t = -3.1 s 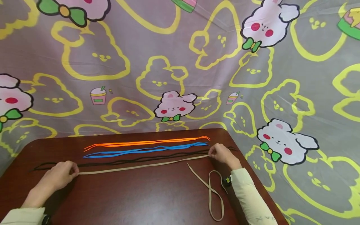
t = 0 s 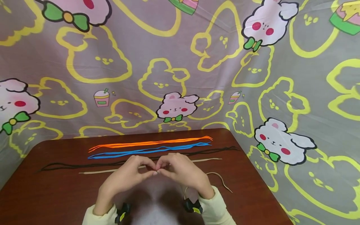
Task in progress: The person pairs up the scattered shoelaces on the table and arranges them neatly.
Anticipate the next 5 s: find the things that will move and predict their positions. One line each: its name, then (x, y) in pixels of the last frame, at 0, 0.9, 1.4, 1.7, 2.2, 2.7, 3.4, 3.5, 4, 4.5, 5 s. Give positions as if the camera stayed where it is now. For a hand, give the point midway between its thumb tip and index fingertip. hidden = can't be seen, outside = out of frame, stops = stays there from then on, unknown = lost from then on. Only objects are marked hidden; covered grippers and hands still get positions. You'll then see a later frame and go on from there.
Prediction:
beige flat shoelace: (186, 191) (158, 166) (160, 160) (160, 157) (159, 154) (156, 152) (153, 154) (153, 154) (152, 154) (151, 155) (151, 158)
left hand: (158, 174) (145, 167) (139, 163) (132, 159) (122, 156) (109, 155) (97, 157) (96, 157) (91, 157) (86, 160) (79, 164)
right hand: (156, 171) (164, 169) (177, 162) (184, 160) (194, 156) (200, 154) (205, 155) (206, 155) (207, 153) (211, 153) (215, 154)

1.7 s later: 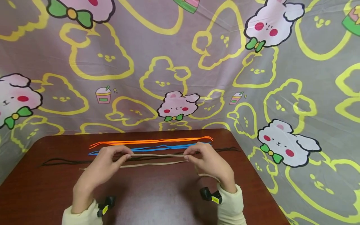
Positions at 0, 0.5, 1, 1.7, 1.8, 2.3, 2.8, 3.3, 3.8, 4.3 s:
beige flat shoelace: (160, 156) (159, 152) (156, 151) (153, 152) (153, 153) (152, 153) (151, 153) (151, 156) (149, 160) hidden
left hand: (132, 156) (122, 154) (109, 152) (97, 154) (96, 154) (91, 153) (86, 157) (80, 160) (77, 165) unknown
right hand: (183, 159) (193, 155) (200, 153) (205, 155) (206, 155) (207, 153) (211, 153) (215, 154) (214, 157) unknown

